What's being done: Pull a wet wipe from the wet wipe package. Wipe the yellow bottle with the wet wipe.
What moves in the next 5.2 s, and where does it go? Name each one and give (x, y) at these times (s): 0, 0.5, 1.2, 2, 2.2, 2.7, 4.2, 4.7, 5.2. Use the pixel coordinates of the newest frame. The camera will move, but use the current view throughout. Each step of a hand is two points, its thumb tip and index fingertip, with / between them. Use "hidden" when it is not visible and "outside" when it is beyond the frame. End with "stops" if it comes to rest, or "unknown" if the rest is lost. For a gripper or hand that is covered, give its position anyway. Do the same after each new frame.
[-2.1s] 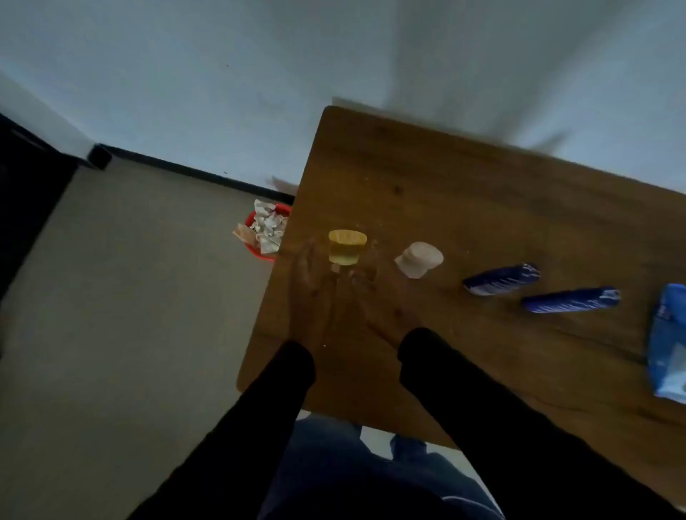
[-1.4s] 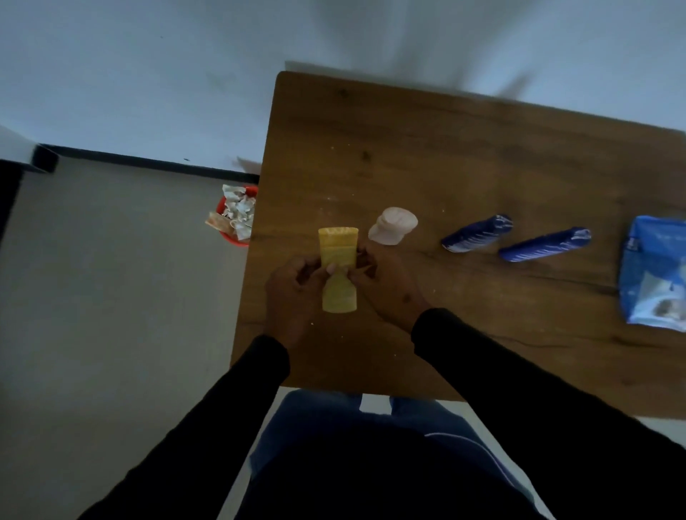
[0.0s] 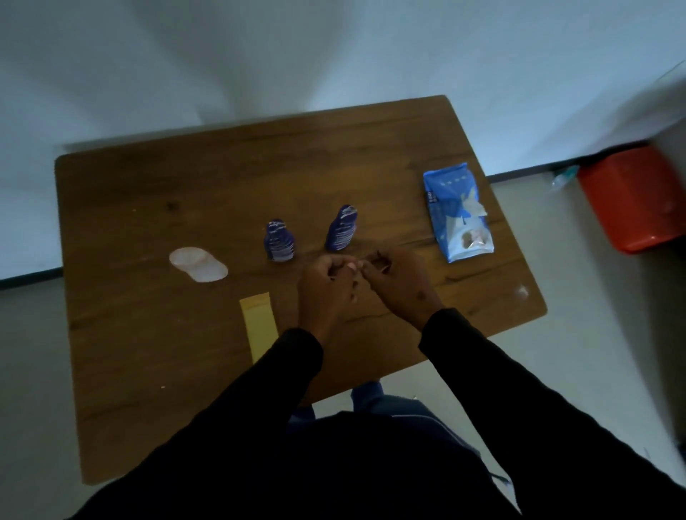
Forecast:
white wet wipe: (474, 207) (474, 207) (471, 204) (533, 158) (565, 146) (511, 196) (315, 296) (319, 294) (306, 314)
left hand: (350, 264)/(355, 264) (470, 219)/(470, 209) (460, 216)/(462, 199) (539, 149)/(536, 143) (587, 116)/(577, 124) (518, 137)/(528, 144) (271, 268)/(249, 265) (323, 328)/(321, 330) (229, 340)/(228, 332)
right hand: (361, 262)/(359, 265) (483, 204)/(494, 198) (464, 207)/(477, 207) (552, 148)/(549, 164) (593, 115)/(588, 137) (538, 162)/(530, 154) (323, 260)/(304, 270) (326, 254)/(308, 272) (295, 309)/(303, 316)

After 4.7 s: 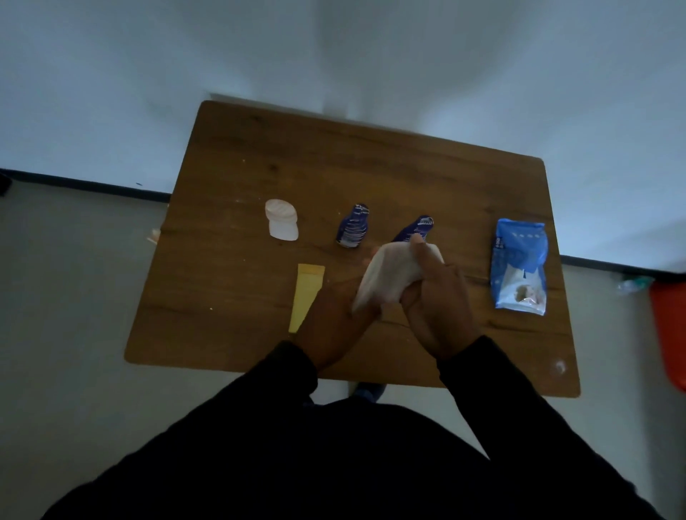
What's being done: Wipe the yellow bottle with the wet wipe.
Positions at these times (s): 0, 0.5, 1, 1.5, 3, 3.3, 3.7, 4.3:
yellow lotion bottle: (305, 297) (305, 297) (291, 287) (173, 178) outside outside outside outside
white wet wipe: (388, 273) (353, 297) (330, 315) (304, 225) (245, 155) (237, 134) (191, 193) (173, 180)
left hand: (381, 302)/(377, 305) (283, 291)/(283, 285) (302, 277)/(297, 277) (246, 173)/(265, 179) (156, 100)/(254, 154) (153, 107)/(257, 167) (130, 104)/(247, 138) (99, 102)/(251, 141)
right hand: (413, 238)/(391, 248) (348, 288)/(351, 297) (330, 285)/(332, 285) (306, 189)/(290, 203) (242, 199)/(241, 172) (244, 186)/(230, 166) (196, 233)/(183, 194) (181, 211)/(174, 183)

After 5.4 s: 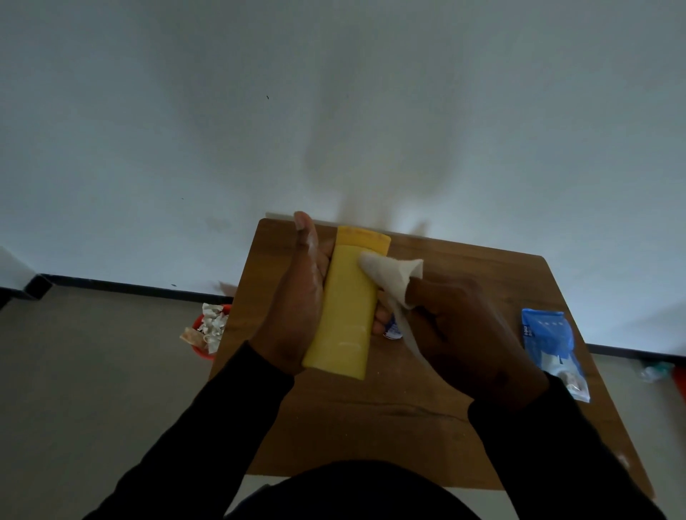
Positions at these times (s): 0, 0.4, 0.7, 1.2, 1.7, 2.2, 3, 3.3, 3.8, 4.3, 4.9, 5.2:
yellow lotion bottle: (349, 303) (356, 307) (357, 312) (360, 312) (368, 319) (368, 315) (360, 307) (360, 303) (364, 308) (367, 303) (374, 301) (374, 297)
white wet wipe: (394, 279) (395, 276) (396, 283) (411, 271) (385, 271) (392, 274) (429, 256) (426, 255) (411, 272) (418, 286) (412, 287) (409, 285)
left hand: (305, 216)/(382, 248) (312, 218)/(394, 252) (308, 224)/(396, 255) (311, 227)/(395, 246) (326, 238)/(397, 249) (325, 228)/(394, 249) (310, 217)/(407, 252) (308, 210)/(402, 242) (308, 213)/(411, 247) (312, 208)/(416, 249) (314, 208)/(414, 237) (318, 205)/(411, 232)
right hand: (398, 303)/(393, 303) (405, 299)/(394, 304) (408, 306)/(400, 307) (418, 298)/(410, 295) (393, 300)/(381, 279) (401, 297)/(389, 295) (436, 279)/(437, 286) (439, 277)/(444, 292) (419, 299)/(411, 298) (423, 306)/(420, 319) (417, 302)/(422, 322) (412, 305)/(416, 319)

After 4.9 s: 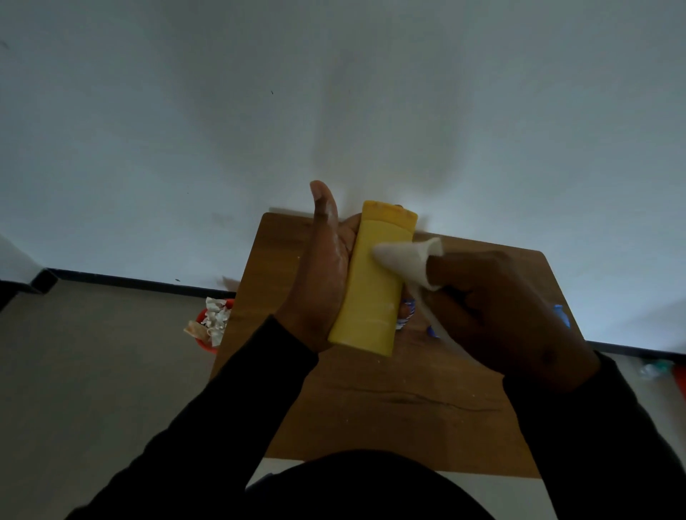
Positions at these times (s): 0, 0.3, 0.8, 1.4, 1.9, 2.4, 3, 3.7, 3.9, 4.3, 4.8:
white wet wipe: (409, 263) (406, 259) (417, 228) (432, 235) (414, 257) (413, 275) (418, 259) (412, 245) (401, 235) (426, 236) (404, 269)
left hand: (319, 190)/(413, 220) (322, 187)/(409, 215) (325, 189)/(406, 219) (322, 189)/(420, 227) (325, 186)/(424, 236) (319, 184)/(409, 229) (320, 184)/(405, 223) (326, 191)/(408, 218) (339, 195)/(414, 227) (341, 192)/(412, 230) (329, 190)/(404, 236)
right hand: (414, 276)/(419, 295) (409, 278)/(413, 290) (422, 249)/(413, 244) (440, 260)/(444, 271) (423, 281)/(417, 292) (417, 295)/(431, 316) (419, 283)/(436, 308) (416, 272)/(405, 274) (410, 260)/(389, 243) (435, 261)/(426, 269) (411, 291)/(422, 317)

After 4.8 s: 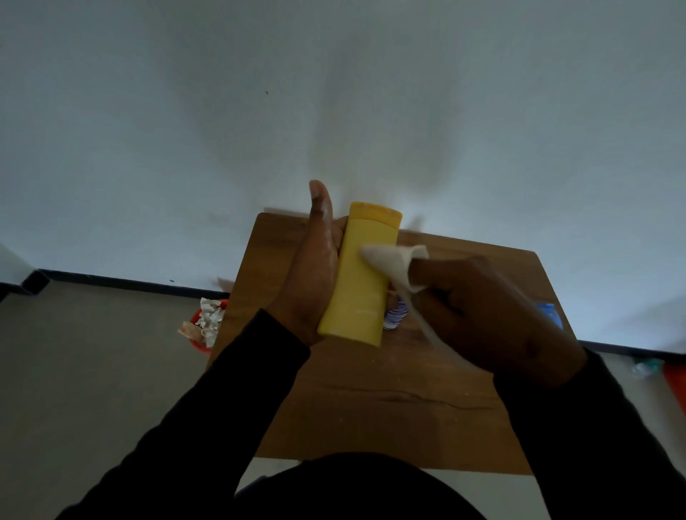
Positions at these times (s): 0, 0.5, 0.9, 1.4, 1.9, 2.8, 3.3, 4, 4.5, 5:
yellow lotion bottle: (362, 273) (353, 263) (355, 259) (352, 257) (356, 258) (342, 254) (337, 255) (343, 268) (363, 281) (373, 290)
white wet wipe: (394, 265) (395, 273) (384, 274) (399, 265) (372, 283) (366, 293) (375, 273) (373, 268) (392, 256) (397, 246)
left hand: (321, 186)/(396, 233) (307, 179)/(386, 224) (304, 181)/(380, 219) (300, 180)/(375, 218) (301, 181)/(377, 219) (290, 187)/(363, 216) (279, 196)/(349, 212) (282, 206)/(350, 223) (326, 201)/(386, 233) (356, 228)/(387, 247)
right hand: (402, 286)/(413, 312) (398, 298)/(410, 321) (390, 301)/(393, 313) (400, 292)/(412, 313) (383, 313)/(388, 328) (379, 322)/(385, 335) (379, 298)/(374, 307) (379, 286)/(365, 288) (397, 276)/(379, 257) (405, 265)/(395, 265)

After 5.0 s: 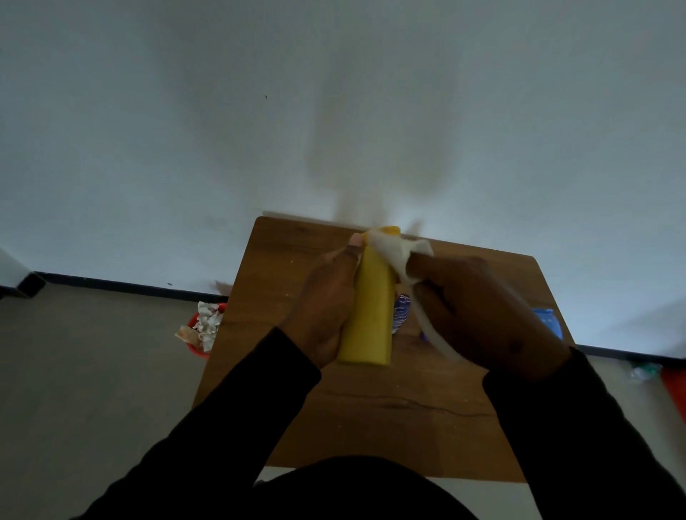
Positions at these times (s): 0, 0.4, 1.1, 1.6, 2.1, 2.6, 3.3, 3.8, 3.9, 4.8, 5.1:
yellow lotion bottle: (372, 298) (361, 288) (360, 296) (352, 296) (357, 296) (353, 290) (349, 286) (350, 283) (346, 281) (348, 268) (349, 267)
white wet wipe: (397, 255) (379, 310) (382, 253) (395, 262) (396, 252) (393, 273) (375, 288) (383, 258) (392, 259) (369, 272) (359, 289)
left hand: (355, 235)/(387, 255) (347, 238)/(384, 248) (344, 217)/(410, 257) (337, 220)/(395, 260) (350, 221)/(399, 270) (336, 218)/(383, 251) (327, 219)/(374, 244) (335, 210)/(379, 241) (330, 209)/(374, 240) (318, 204)/(372, 222) (320, 200)/(375, 224)
right hand: (405, 274)/(394, 274) (389, 337)/(389, 352) (389, 275)/(371, 270) (403, 283)/(386, 285) (401, 272)/(388, 278) (396, 298)/(384, 305) (385, 306)/(366, 303) (390, 278)/(375, 277) (399, 282)/(387, 288) (380, 292)/(361, 282) (373, 310)/(354, 299)

